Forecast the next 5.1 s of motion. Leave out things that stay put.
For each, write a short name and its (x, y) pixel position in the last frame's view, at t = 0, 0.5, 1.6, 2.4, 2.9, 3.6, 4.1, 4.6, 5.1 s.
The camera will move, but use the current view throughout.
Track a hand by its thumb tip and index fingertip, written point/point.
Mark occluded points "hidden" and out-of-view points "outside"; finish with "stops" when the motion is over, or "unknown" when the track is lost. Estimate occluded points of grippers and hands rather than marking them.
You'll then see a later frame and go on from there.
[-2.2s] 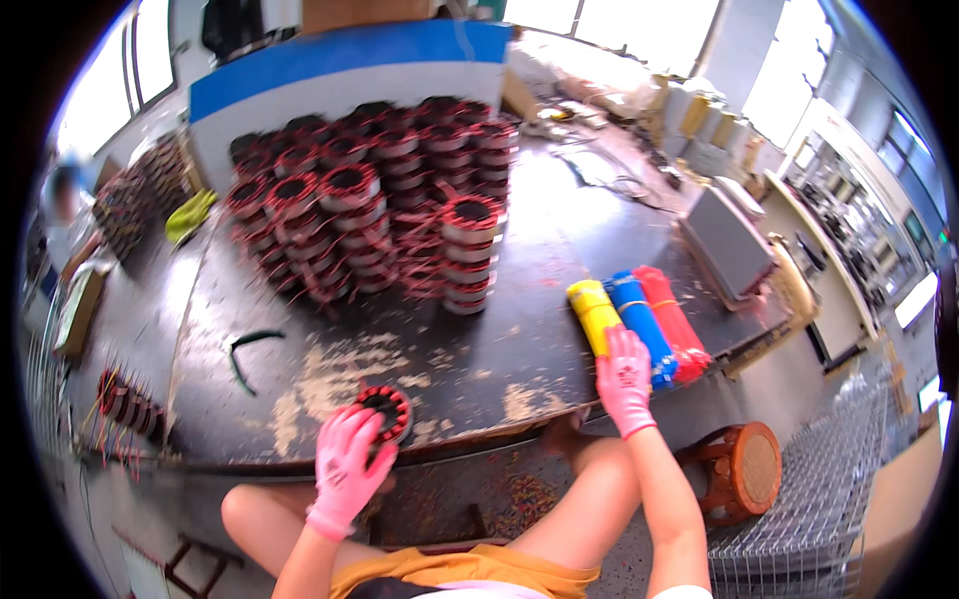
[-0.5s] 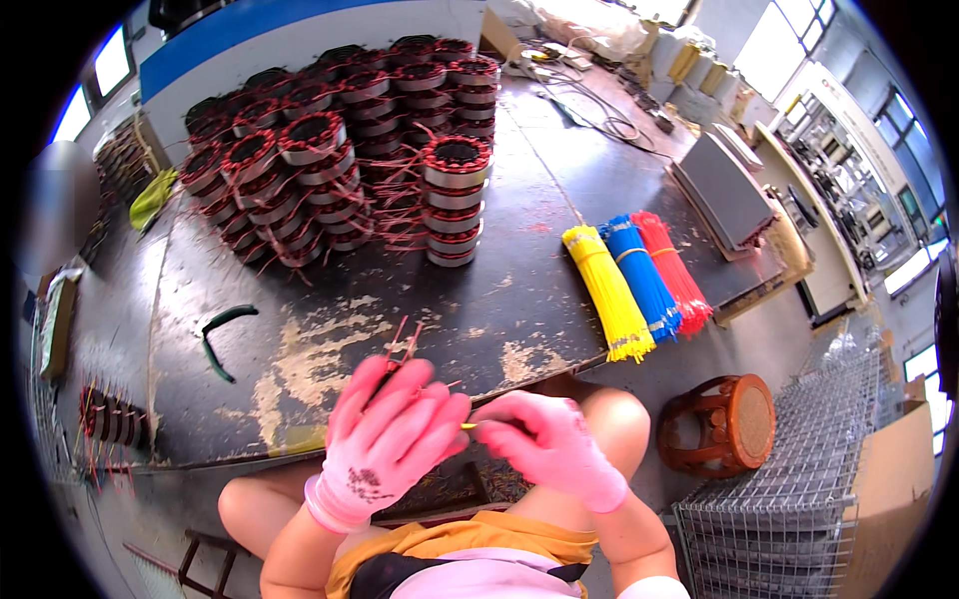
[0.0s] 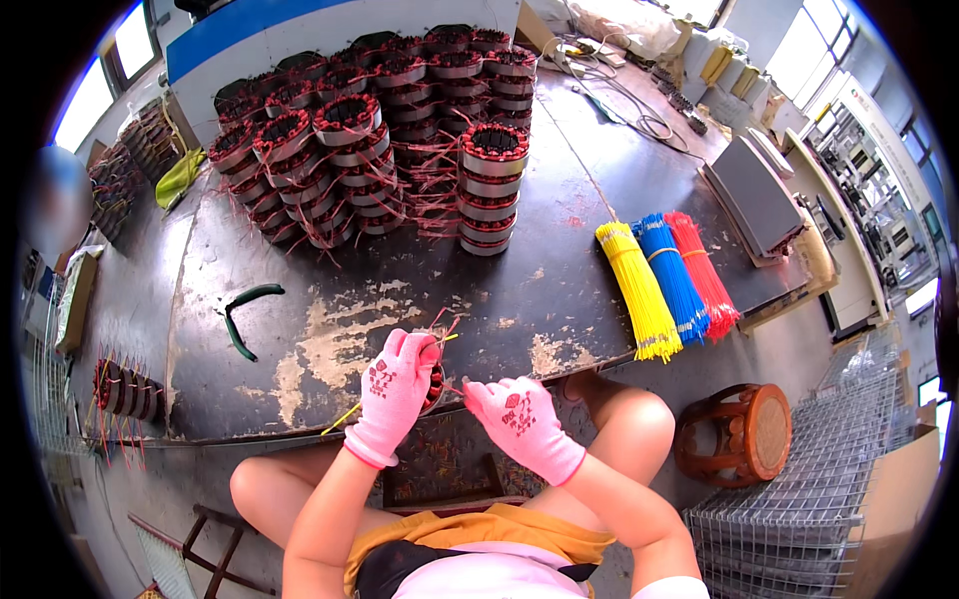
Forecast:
left hand: (428, 354)/(428, 343) (437, 355)/(438, 341) (443, 370)/(445, 356) (462, 373)/(457, 365) (458, 376)/(457, 367) (457, 378)/(457, 369) stops
right hand: (469, 400)/(479, 400) (449, 357)/(447, 367) (477, 357)/(467, 348) (465, 349)/(459, 350) (475, 376)/(471, 370) (471, 361)/(477, 359) (476, 373)/(482, 369) (517, 389)/(530, 389) (477, 396)/(477, 391)

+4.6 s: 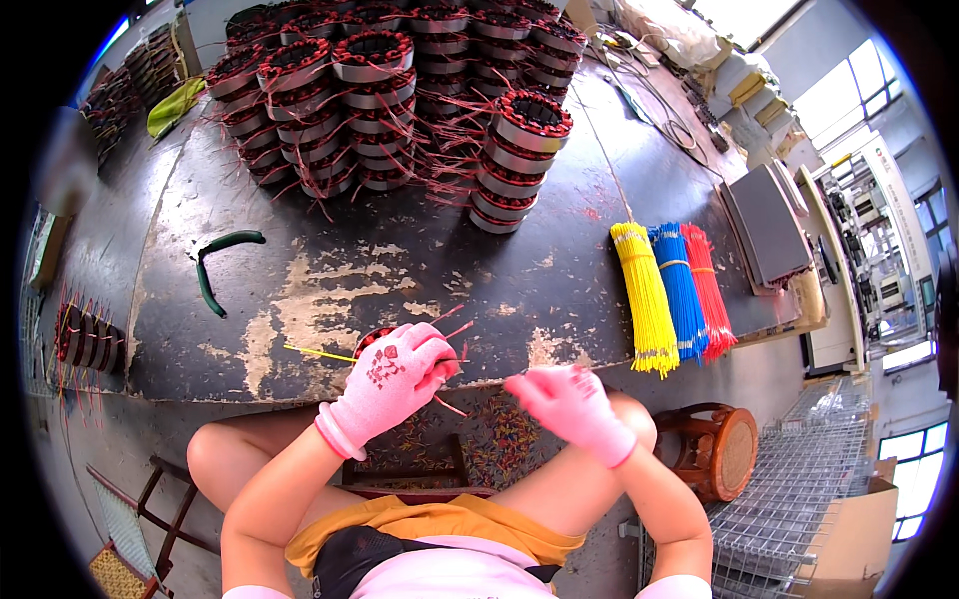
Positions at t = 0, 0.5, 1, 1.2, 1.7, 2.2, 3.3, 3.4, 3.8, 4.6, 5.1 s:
left hand: (444, 370)/(445, 363) (443, 371)/(447, 360) (443, 372)/(446, 364) (444, 370)/(447, 362) (445, 369)/(448, 361) (445, 374)/(448, 364) (416, 346)/(420, 329) (415, 346)/(419, 327) (415, 345)/(417, 320) (414, 345)/(420, 322) (430, 353)/(432, 340)
right hand: (508, 383)/(521, 383) (465, 385)/(464, 379) (466, 363)/(472, 366) (469, 361)/(477, 351) (475, 376)/(473, 345) (488, 367)/(489, 355) (466, 365)/(470, 376) (514, 353)/(515, 364) (695, 348)/(686, 367) (440, 344)/(440, 340) (466, 371)/(468, 357)

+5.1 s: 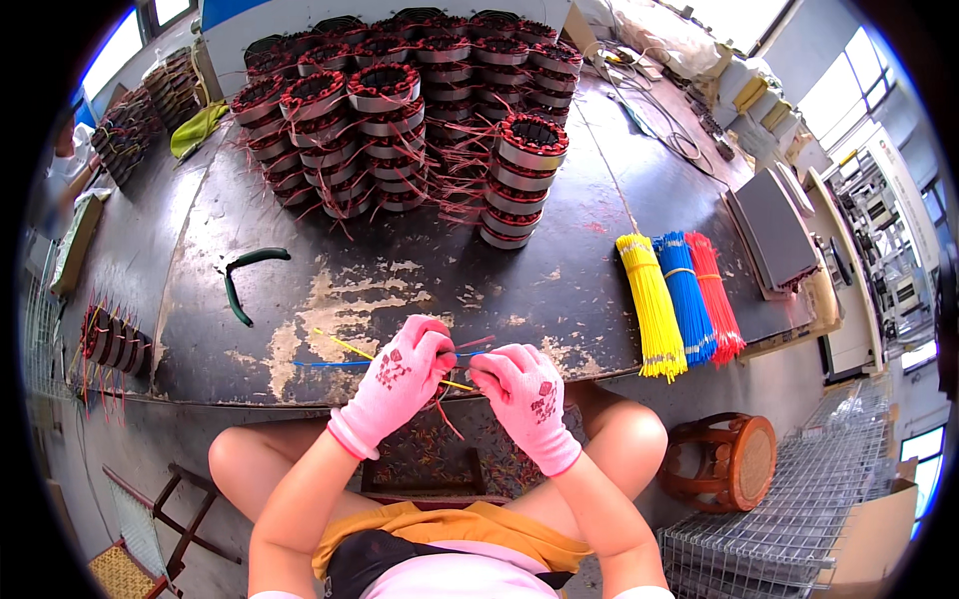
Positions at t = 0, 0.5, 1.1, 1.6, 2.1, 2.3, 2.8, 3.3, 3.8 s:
left hand: (444, 360)/(445, 348) (459, 371)/(456, 356) (463, 373)/(462, 364) stops
right hand: (477, 377)/(479, 364) (484, 359)/(478, 348) (487, 378)/(485, 347) (478, 368)/(476, 371) (476, 362)/(477, 358) (481, 364)/(482, 359) (484, 375)/(482, 376) (482, 376)/(494, 345) (493, 381)/(491, 369)

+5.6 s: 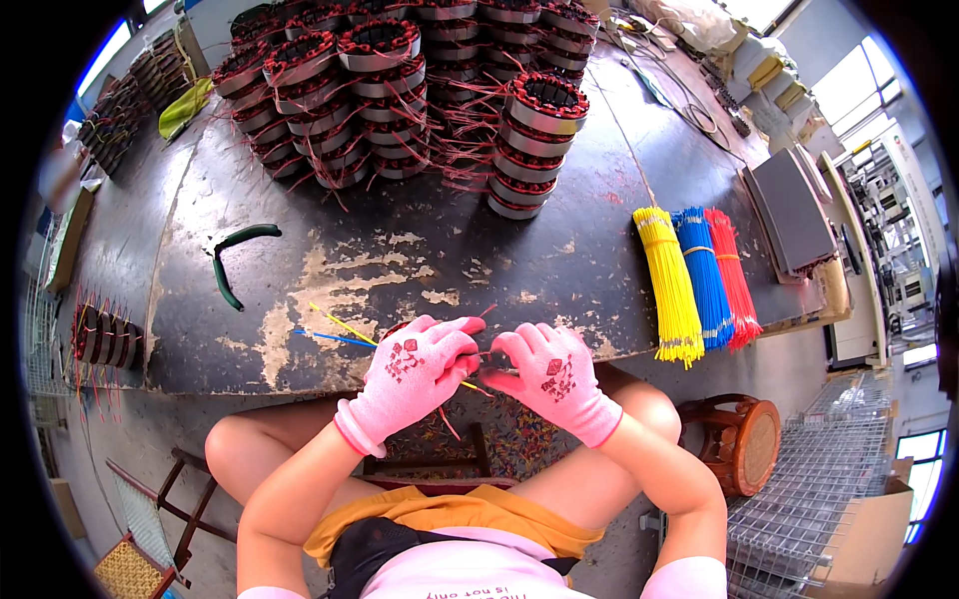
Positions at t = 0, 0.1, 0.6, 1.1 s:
left hand: (468, 364)/(467, 354) (467, 364)/(466, 354) (464, 366)/(465, 357) (425, 336)/(440, 315)
right hand: (485, 379)/(506, 351) (497, 370)/(524, 357) (486, 351)/(482, 367) (467, 350)/(484, 365)

